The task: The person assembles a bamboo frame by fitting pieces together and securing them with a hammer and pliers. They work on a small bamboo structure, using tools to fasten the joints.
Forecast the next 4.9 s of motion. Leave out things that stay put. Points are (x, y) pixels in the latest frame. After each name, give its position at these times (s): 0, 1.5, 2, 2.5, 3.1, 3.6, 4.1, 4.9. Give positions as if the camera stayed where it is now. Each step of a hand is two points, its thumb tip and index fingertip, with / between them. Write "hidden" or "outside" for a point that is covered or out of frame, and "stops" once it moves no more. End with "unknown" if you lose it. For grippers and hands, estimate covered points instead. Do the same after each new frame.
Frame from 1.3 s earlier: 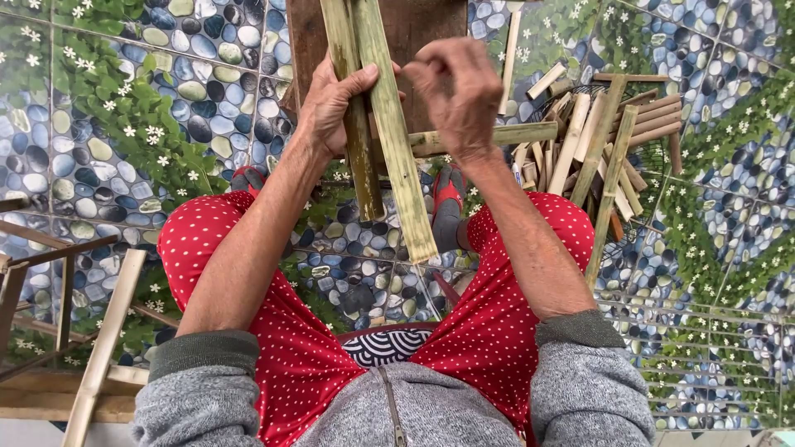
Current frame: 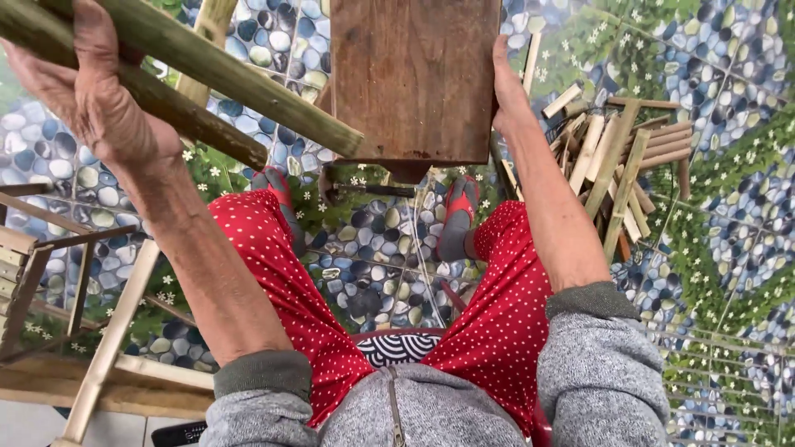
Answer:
bamboo frame with two crossbars: (143, 89) outside outside (66, 177) (27, 180) outside (61, 182) (234, 142)
green bamboo strip: (205, 60) outside outside (115, 134) (78, 139) outside (105, 142) (284, 153)
large wooden stool: (415, 68) (91, 90) (166, 75) (162, 89) (162, 89) (177, 80) (198, 78) (198, 78)
small wooden stool: hidden (367, 94) (367, 94) (404, 91) (432, 101) stops
left hand: (91, 21)/outside outside outside outside outside outside outside (208, 81)/(194, 57)
right hand: (500, 33)/(470, 58) (163, 2)/(169, 2) (246, 79)/(273, 65) (427, 139)/(463, 138) (413, 118)/(415, 99) (222, 133)/(253, 119) (368, 136)/(374, 143) (449, 160)/(444, 158)

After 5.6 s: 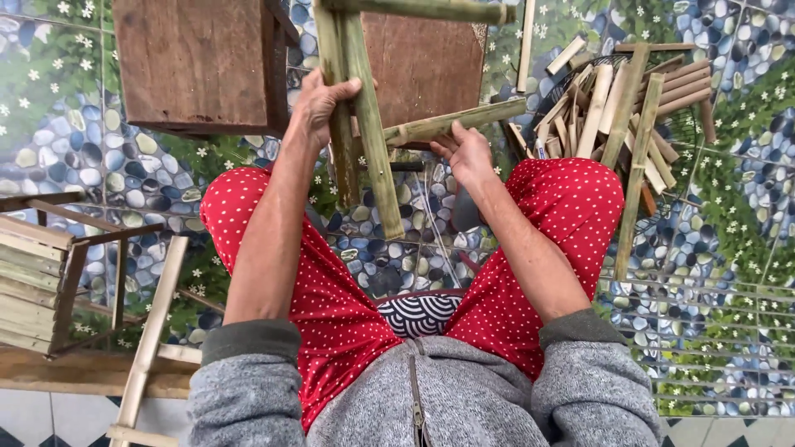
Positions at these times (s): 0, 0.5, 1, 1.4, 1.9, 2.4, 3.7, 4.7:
bamboo frame with two crossbars: (335, 93) (301, 90) (302, 101) (333, 100) (331, 76) (328, 76) (310, 88) (212, 86)
green bamboo strip: (368, 112) (334, 123) (341, 133) (368, 132) (375, 129) (374, 131) (382, 126) (400, 110)
large wooden stool: (193, 56) (193, 56) (193, 56) (193, 56) (190, 70) (217, 88) (231, 90) (231, 90)
left hand: (359, 80)/(346, 65) (329, 105)/(323, 85) (328, 111)/(316, 89) (353, 107)/(331, 78) (345, 118)/(339, 98) (344, 113)/(335, 87) (328, 96)/(316, 81) (223, 104)/(195, 82)
right hand: (454, 120)/(455, 124) (399, 139)/(393, 154) (365, 166)/(390, 170) (387, 81)/(376, 78) (249, 84)/(259, 87) (250, 94)/(259, 72) (373, 109)/(373, 101) (409, 118)/(409, 112)

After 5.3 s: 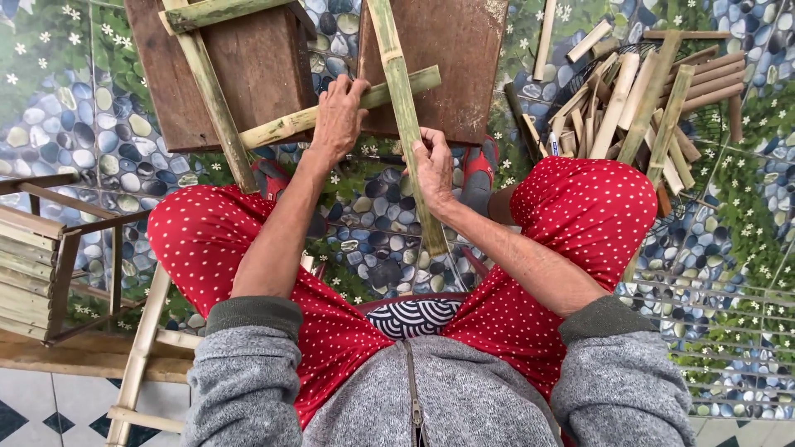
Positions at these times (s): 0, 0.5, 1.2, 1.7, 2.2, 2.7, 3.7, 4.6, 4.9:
bamboo frame with two crossbars: (209, 89) (216, 108) (216, 119) (206, 91) (205, 81) (199, 84) (211, 102) (224, 56) (223, 53)
green bamboo strip: (404, 112) (433, 116) (400, 123) (385, 102) (386, 95) (387, 84) (386, 81) (399, 70) (399, 70)
left hand: (361, 113)/(364, 87) (357, 134)/(370, 119) (356, 143)/(366, 113) (361, 151)/(367, 116) (357, 146)/(368, 109) (356, 133)/(366, 111) (352, 145)/(377, 115) (351, 143)/(374, 116) (352, 151)/(371, 114)
right hand: (416, 140)/(416, 131) (445, 132)/(443, 124) (410, 185)/(415, 189) (403, 142)/(418, 145) (380, 82)/(387, 85) (381, 55)/(386, 55) (387, 61)/(393, 55) (427, 29)/(433, 13) outside

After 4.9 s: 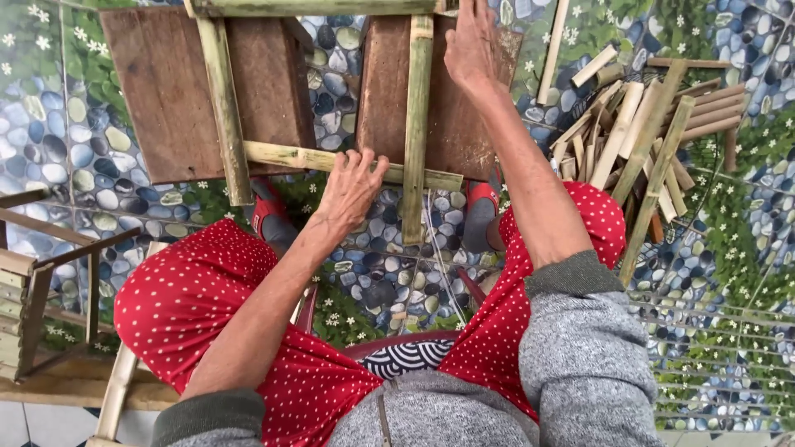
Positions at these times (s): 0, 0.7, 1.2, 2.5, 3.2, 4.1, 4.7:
bamboo frame with two crossbars: (222, 89) (230, 116) (232, 134) (229, 135) (224, 96) (219, 95) (228, 96)
green bamboo strip: (417, 118) (417, 118) (413, 143) (433, 129) (437, 104) stops
left hand: (358, 190)/(380, 156) (361, 181)/(380, 159) (360, 180)/(380, 152) (248, 151)/(228, 119) (266, 162)/(238, 114) (401, 203)/(432, 177) (412, 208)/(437, 177)

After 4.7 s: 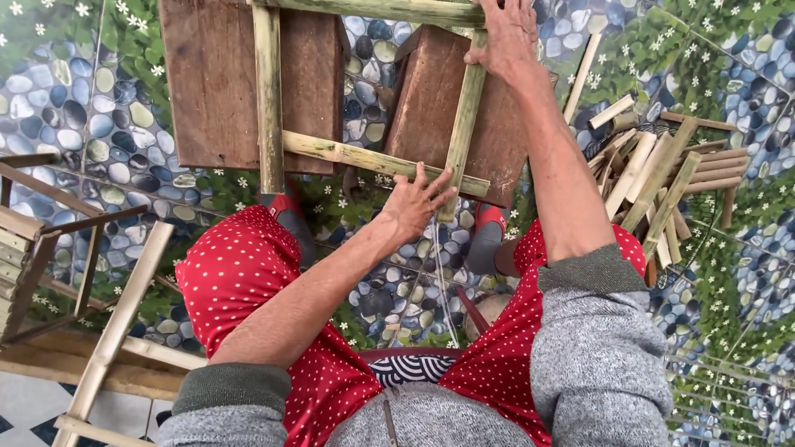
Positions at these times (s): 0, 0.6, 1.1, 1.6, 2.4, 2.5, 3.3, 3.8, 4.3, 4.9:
bamboo frame with two crossbars: (268, 81) (274, 80) (282, 81) (282, 82) (279, 101) (280, 105) (283, 109) (283, 113) (277, 127) (281, 133)
green bamboo strip: (466, 114) (466, 117) (461, 123) (463, 122) (462, 123) (464, 125) (464, 131) (457, 133) (457, 139) (458, 153)
left hand: (429, 216)/(457, 189) (429, 199)/(465, 185) (436, 187)/(470, 177) (436, 181)/(469, 173) (414, 173)/(416, 171) (409, 183)/(424, 169) (404, 207)/(428, 175) (406, 208)/(429, 173) (411, 205)/(432, 175) (408, 215)/(432, 177)
right hand: (461, 58)/outside (468, 66)/(479, 2) (464, 73)/(482, 23) (469, 69)/(477, 31) (453, 149)/(445, 132) (451, 153)/(446, 134) (460, 154)/(467, 144) (452, 152)/(464, 138) (458, 149)/(470, 139) (459, 151)/(466, 152)

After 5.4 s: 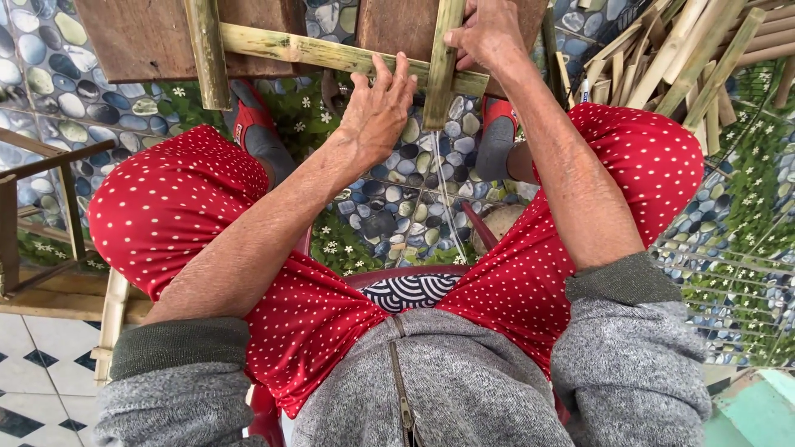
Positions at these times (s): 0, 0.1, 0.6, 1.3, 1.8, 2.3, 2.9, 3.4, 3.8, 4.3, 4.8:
left hand: (393, 126)/(414, 74) (393, 128)/(413, 74) (397, 115)/(434, 81) (395, 118)/(438, 88) (398, 113)/(440, 87) (400, 111)/(439, 86) (396, 117)/(438, 86) (399, 122)/(440, 90) (395, 112)/(437, 89) (406, 114)/(433, 78) (412, 118)/(430, 85)
right hand: (447, 34)/(456, 21) (446, 35)/(455, 24) (448, 36)/(462, 23) (442, 49)/(450, 52) (443, 47)/(448, 56) (452, 37)/(452, 42) (446, 168)/(441, 174) (423, 239)/(422, 235) (751, 134)/(748, 128) (407, 142)/(407, 139) (378, 129)/(383, 127)

